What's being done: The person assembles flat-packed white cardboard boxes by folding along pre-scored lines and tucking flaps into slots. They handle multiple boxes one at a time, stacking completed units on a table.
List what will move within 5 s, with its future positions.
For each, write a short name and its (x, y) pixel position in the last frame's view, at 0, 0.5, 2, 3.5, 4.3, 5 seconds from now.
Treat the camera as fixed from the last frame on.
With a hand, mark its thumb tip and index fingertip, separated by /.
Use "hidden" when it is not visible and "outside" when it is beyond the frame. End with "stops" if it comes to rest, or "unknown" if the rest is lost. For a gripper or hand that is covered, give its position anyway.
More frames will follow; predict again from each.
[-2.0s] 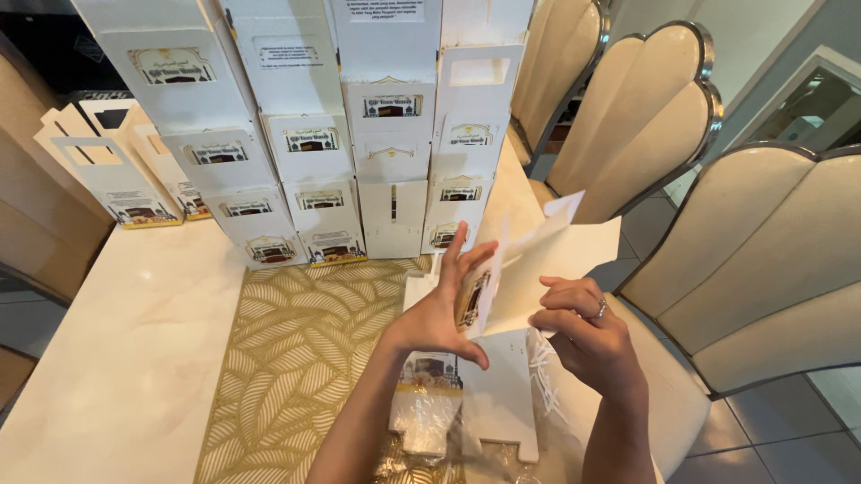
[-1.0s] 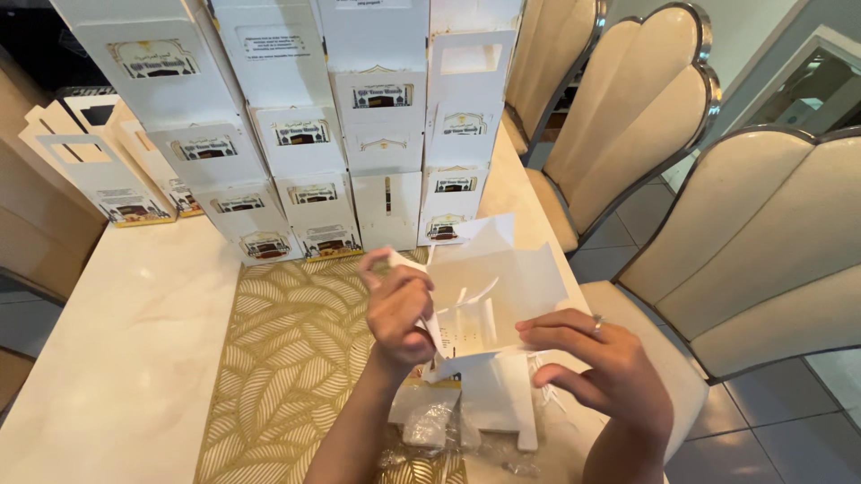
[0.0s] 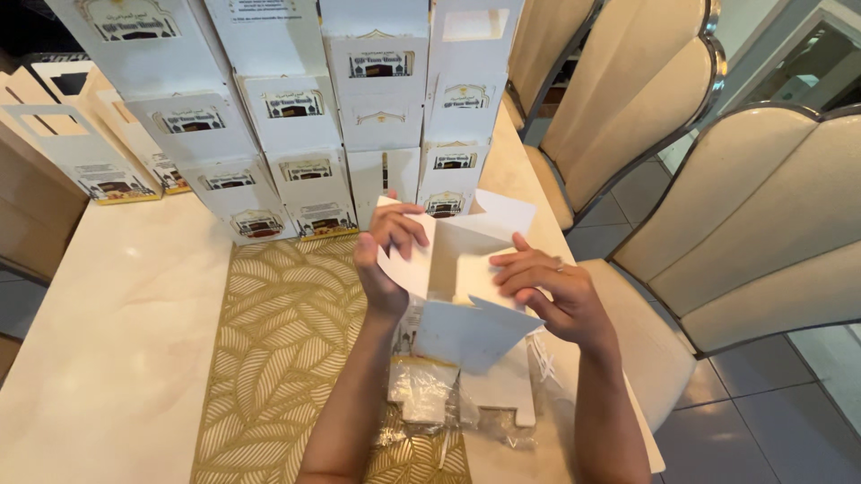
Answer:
white cardboard gift box: (464, 282) (461, 266) (490, 235) (489, 230) (489, 255) (480, 250)
left hand: (364, 235)/(401, 259) (376, 236)/(406, 203) (481, 294)/(421, 188) (499, 289)/(490, 247) (503, 323)/(510, 294) (508, 320)/(515, 306)
right hand: (512, 297)/(500, 288) (509, 288)/(506, 283) (580, 248)/(572, 236) (544, 257)/(545, 245) (543, 259)/(551, 245) (518, 261)/(515, 249)

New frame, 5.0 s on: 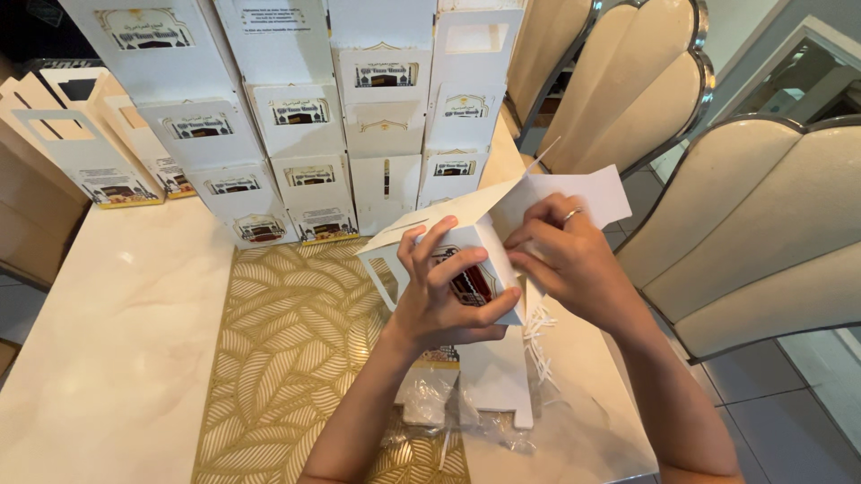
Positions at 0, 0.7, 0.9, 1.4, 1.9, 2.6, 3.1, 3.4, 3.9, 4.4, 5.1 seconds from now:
white cardboard gift box: (478, 249) (483, 254) (487, 262) (485, 260) (485, 261) (482, 253) (479, 297) (475, 283) (518, 246) (502, 269) (496, 275)
left hand: (505, 317)/(512, 302) (491, 316)/(486, 250) (489, 328)/(489, 270) (462, 321)/(450, 251) (467, 321)/(457, 258) (459, 325)/(450, 246) (467, 325)/(474, 262) (448, 300)/(454, 237) (513, 327)/(493, 227) (484, 337)/(498, 259) (489, 347)/(505, 258)
right hand: (514, 259)/(512, 247) (546, 228)/(557, 189) (537, 217)/(546, 155) (529, 251)/(498, 225) (525, 249)/(507, 228) (600, 220)/(610, 179) (519, 258)/(524, 247) (565, 320)/(526, 265) (512, 318)/(582, 251) (537, 258)/(537, 241) (511, 266)/(517, 255)

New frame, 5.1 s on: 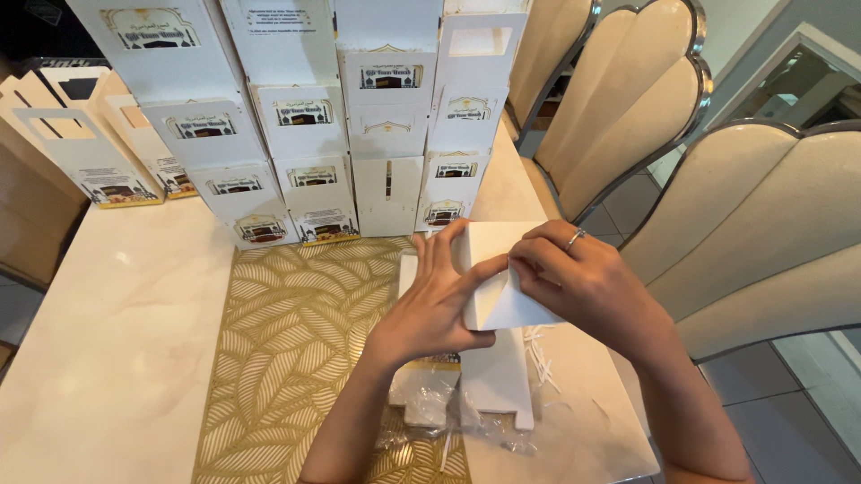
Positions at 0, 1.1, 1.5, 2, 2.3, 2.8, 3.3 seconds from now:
white cardboard gift box: (500, 274) (470, 258) (480, 257) (501, 249) (497, 248) (497, 237) (494, 230)
left hand: (492, 346)/(510, 258) (494, 309)/(511, 250) (493, 314)/(517, 254) (487, 314)/(492, 222) (495, 304)/(500, 229) (501, 294)/(505, 241) (501, 295)/(511, 249)
right hand: (516, 265)/(522, 254) (520, 265)/(523, 253) (552, 253)/(564, 246) (550, 295)/(544, 288) (590, 273)/(583, 259) (537, 282)/(539, 292) (532, 273)/(548, 260)

